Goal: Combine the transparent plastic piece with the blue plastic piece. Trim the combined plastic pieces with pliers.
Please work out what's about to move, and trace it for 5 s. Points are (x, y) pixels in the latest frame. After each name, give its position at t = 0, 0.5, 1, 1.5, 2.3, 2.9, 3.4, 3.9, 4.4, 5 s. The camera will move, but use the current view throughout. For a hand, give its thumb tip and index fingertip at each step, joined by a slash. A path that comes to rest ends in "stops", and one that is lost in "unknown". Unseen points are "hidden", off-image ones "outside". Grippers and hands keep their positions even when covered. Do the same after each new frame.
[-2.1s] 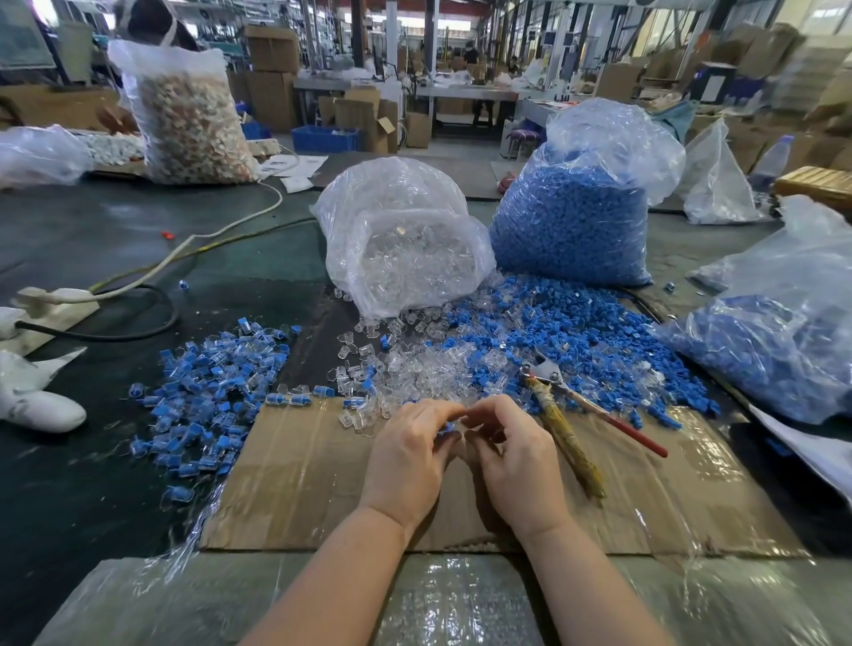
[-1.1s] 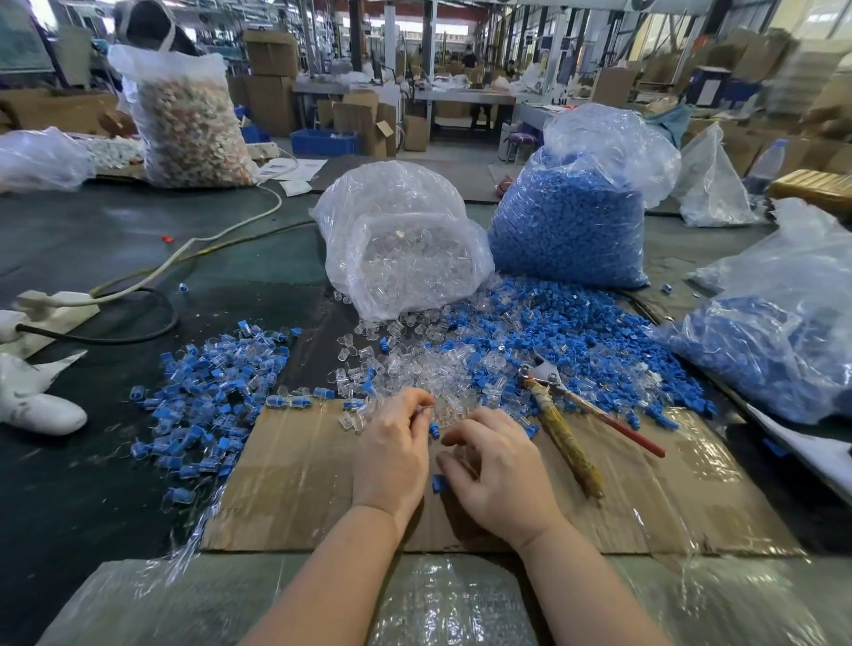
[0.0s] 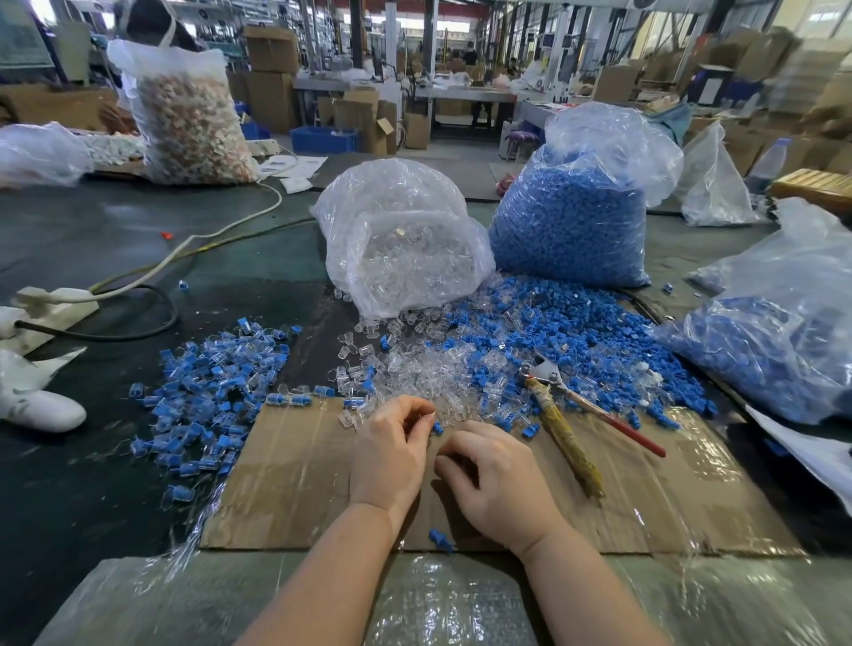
small blue plastic piece: (441, 541) (441, 541) (429, 550) (441, 492) (456, 419) (454, 423) (454, 424) (453, 424) (451, 425) (446, 409)
left hand: (429, 412)/(438, 409) (431, 412)/(440, 408) (432, 412)/(441, 408) (441, 420)/(450, 410) (443, 421)/(451, 421) (441, 421)/(451, 418) (441, 422)/(455, 414) (446, 424)/(455, 417) (445, 424)/(453, 418) (438, 408)/(445, 404)
right hand: (437, 458)/(442, 462) (447, 450)/(449, 452) (413, 560)/(407, 530) (463, 416)/(459, 414) (458, 423)/(464, 428) (447, 430)/(456, 422) (453, 429)/(447, 416) (450, 432)/(446, 416) (459, 428)/(470, 401) (555, 412)/(591, 412)

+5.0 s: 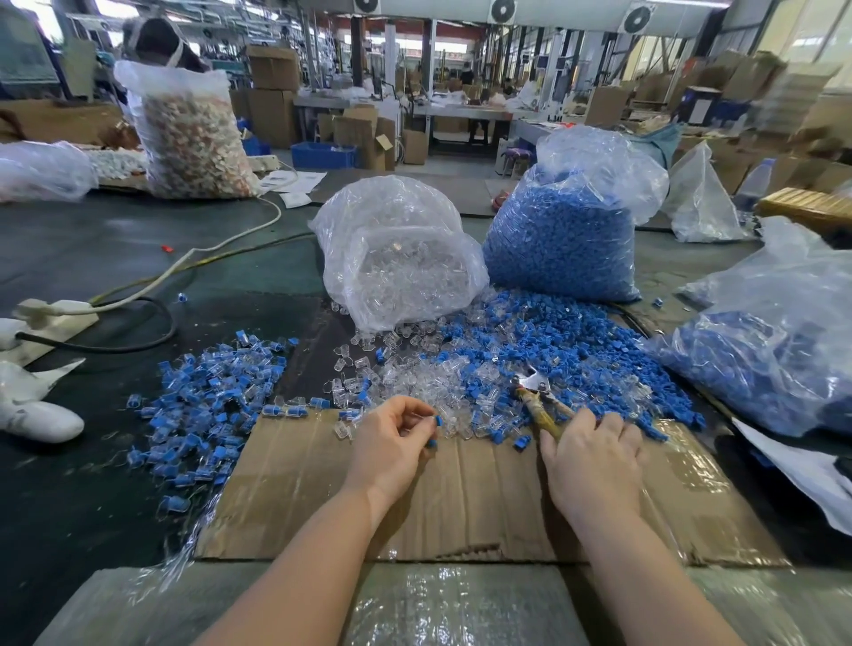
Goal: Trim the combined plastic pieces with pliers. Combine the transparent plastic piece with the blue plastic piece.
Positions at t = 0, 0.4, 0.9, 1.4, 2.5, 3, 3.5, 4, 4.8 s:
pliers with red and taped handles: (554, 412) (477, 404) (471, 419) (467, 425) (465, 428) (460, 421) (495, 404) (563, 414) (578, 423)
small blue plastic piece: (438, 421) (429, 382) (422, 385) (417, 387) (417, 384) (410, 379) (369, 379) hidden hidden
small transparent plastic piece: (433, 422) (424, 384) (417, 388) (412, 390) (411, 387) (404, 381) (363, 381) hidden hidden
left hand: (430, 420)/(437, 415) (421, 383)/(425, 379) (411, 384)/(415, 379) (408, 389)/(412, 381) (406, 385)/(412, 377) (397, 381)/(401, 372) (355, 380)/(360, 373) (284, 378)/(278, 365) (440, 431)/(442, 415)
right hand: (545, 424)/(581, 424) (480, 414)/(490, 449) (491, 474)/(488, 460) (484, 484)/(480, 464) (483, 481)/(470, 469) (473, 488)/(441, 437) (493, 464)/(473, 408) (547, 429)/(569, 397) (501, 419)/(491, 409)

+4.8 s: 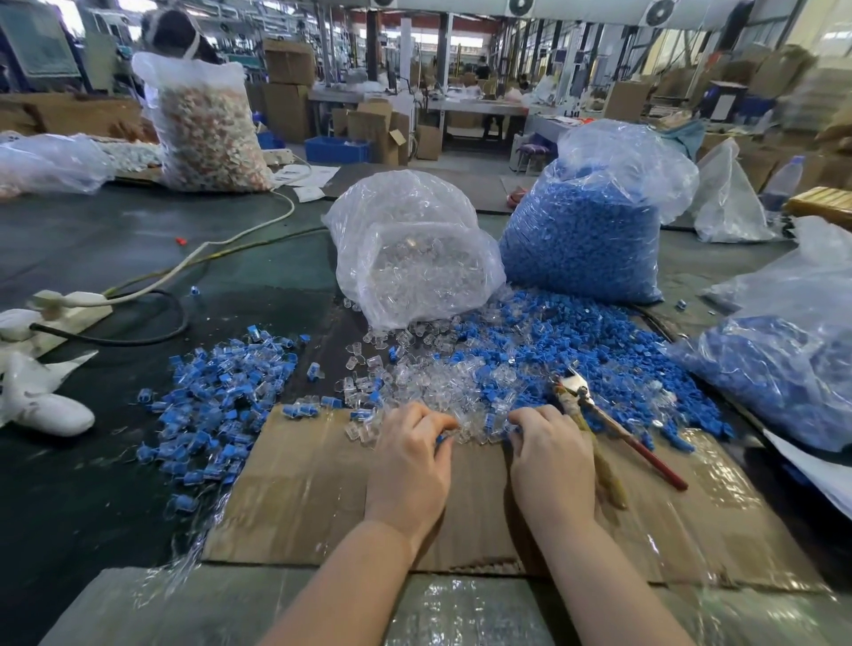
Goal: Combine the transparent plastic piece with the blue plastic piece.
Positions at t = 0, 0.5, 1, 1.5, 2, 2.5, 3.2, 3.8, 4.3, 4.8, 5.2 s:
small blue plastic piece: (439, 438) hidden hidden hidden (437, 441) (437, 441) hidden hidden (469, 438) (461, 442) (461, 442)
left hand: (455, 435)/(457, 419) (460, 443)/(467, 422) (455, 447)/(466, 419) (421, 415)/(430, 409) (424, 416)/(430, 416) (414, 413)/(420, 411) (420, 419)/(426, 419) (442, 429)/(456, 414) (450, 438)/(463, 436) stops
right hand: (518, 424)/(508, 414) (465, 446)/(461, 427) (459, 456)/(458, 424) (441, 463)/(429, 445) (465, 460)/(468, 461) (462, 462)/(451, 432) (422, 473)/(429, 465) (466, 441)/(466, 438) (476, 439)/(474, 440) (466, 438)/(476, 450) (459, 447)/(468, 456)

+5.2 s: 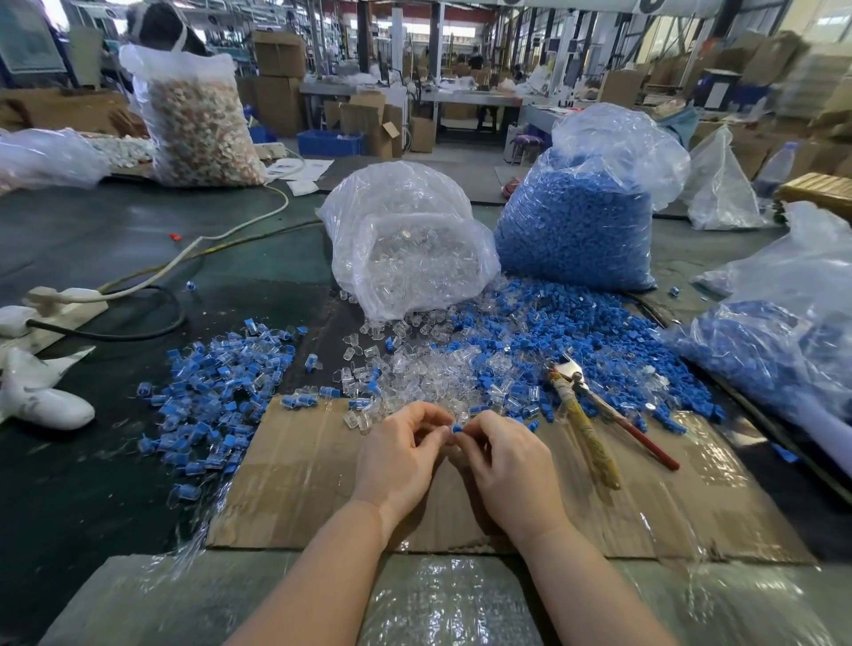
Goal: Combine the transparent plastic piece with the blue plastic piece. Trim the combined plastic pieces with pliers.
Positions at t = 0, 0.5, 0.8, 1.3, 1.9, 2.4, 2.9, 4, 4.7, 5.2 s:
pliers with red and taped handles: (595, 416) (595, 416) (595, 416) (595, 416) (595, 416) (595, 416) (570, 402) (480, 428) (477, 429) (485, 428)
small blue plastic piece: (458, 428) (457, 428) (457, 427) (456, 428) (456, 430) (455, 428) (444, 407) (427, 390) stops
small transparent plastic piece: (449, 430) (448, 428) (448, 427) (447, 427) (449, 429) (448, 427) (437, 407) (422, 393) stops
left hand: (447, 428)/(457, 424) (445, 424)/(457, 420) (445, 426)/(457, 421) (449, 430)/(458, 422) (451, 426)/(458, 421) (448, 428)/(454, 420) (438, 407)/(440, 399) (419, 388)/(421, 383) stops
right hand: (456, 432)/(465, 441) (452, 437)/(460, 433) (459, 434)/(463, 436) (454, 435)/(463, 442) (447, 430)/(448, 423) (521, 402)/(541, 381) (563, 415)/(598, 419) (500, 475)/(482, 468) (492, 471)/(451, 448) (514, 497)/(471, 440)

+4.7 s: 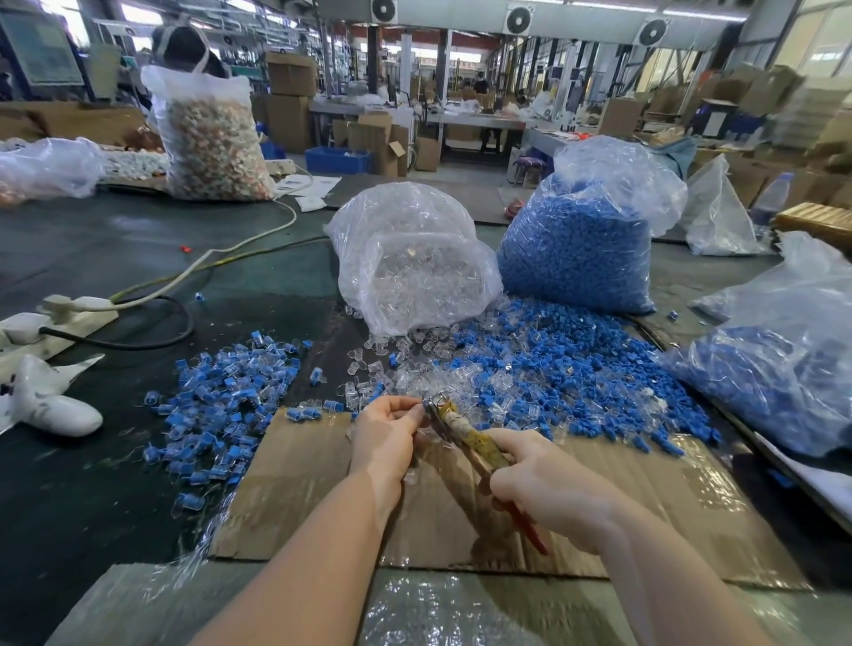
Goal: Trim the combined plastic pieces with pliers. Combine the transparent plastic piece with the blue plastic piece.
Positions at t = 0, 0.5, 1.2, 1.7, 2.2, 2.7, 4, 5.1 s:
pliers with red and taped handles: (479, 446) (486, 444) (563, 414) (586, 424) stops
left hand: (418, 405)/(422, 401) (416, 405)/(420, 401) (423, 416)/(427, 403) (346, 410)/(353, 396) (368, 413)/(348, 388) (448, 426)/(461, 388) (493, 424)/(489, 417) (332, 386)/(342, 381)
right hand: (493, 489)/(453, 465) (514, 515)/(473, 457) (551, 428)/(576, 404) (503, 451)/(498, 420) (502, 451)/(500, 436) (507, 454)/(508, 434) (496, 439)/(490, 434) (509, 439)/(504, 427)

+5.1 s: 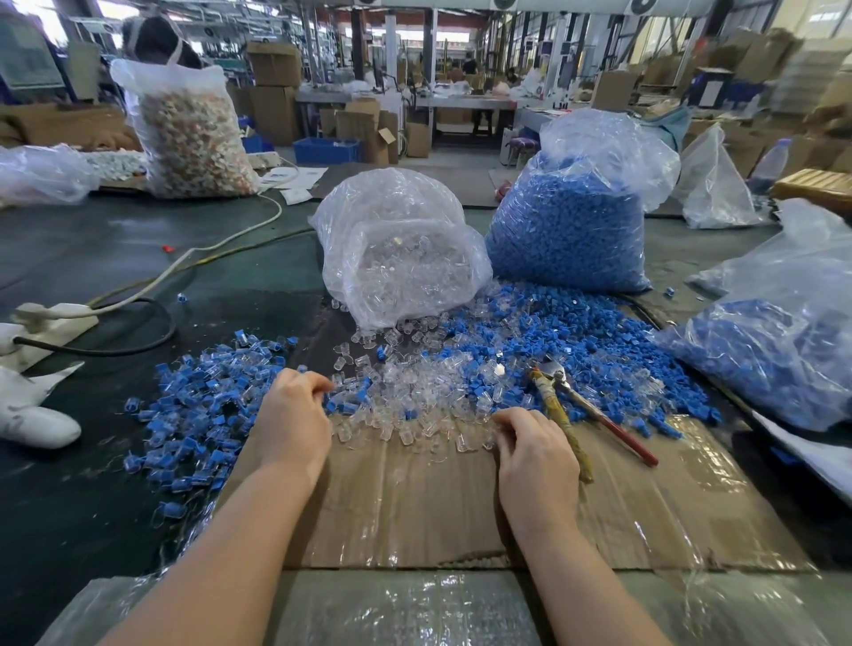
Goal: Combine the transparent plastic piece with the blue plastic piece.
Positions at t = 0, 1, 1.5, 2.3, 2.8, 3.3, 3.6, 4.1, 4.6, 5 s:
pliers with red and taped handles: (578, 416) (578, 416) (578, 416) (578, 416) (578, 416) (578, 416) (547, 387) (588, 399) (608, 427) (608, 427)
small transparent plastic piece: hidden (474, 433) (454, 431) (459, 431) stops
small blue plastic piece: hidden hidden hidden hidden hidden hidden hidden (514, 428) (509, 429) (491, 430)
left hand: (315, 384)/(325, 378) (470, 432)/(477, 417) (456, 423)/(468, 416) (457, 424)/(462, 411) unknown
right hand: (499, 429)/(494, 417) (476, 445)/(470, 426) (525, 387)/(512, 376) (484, 392)/(481, 396) (364, 396)/(356, 402) (428, 375)/(418, 364) (553, 391)/(564, 391) (579, 404)/(577, 383) (514, 418)/(500, 407) (494, 428)/(495, 428)

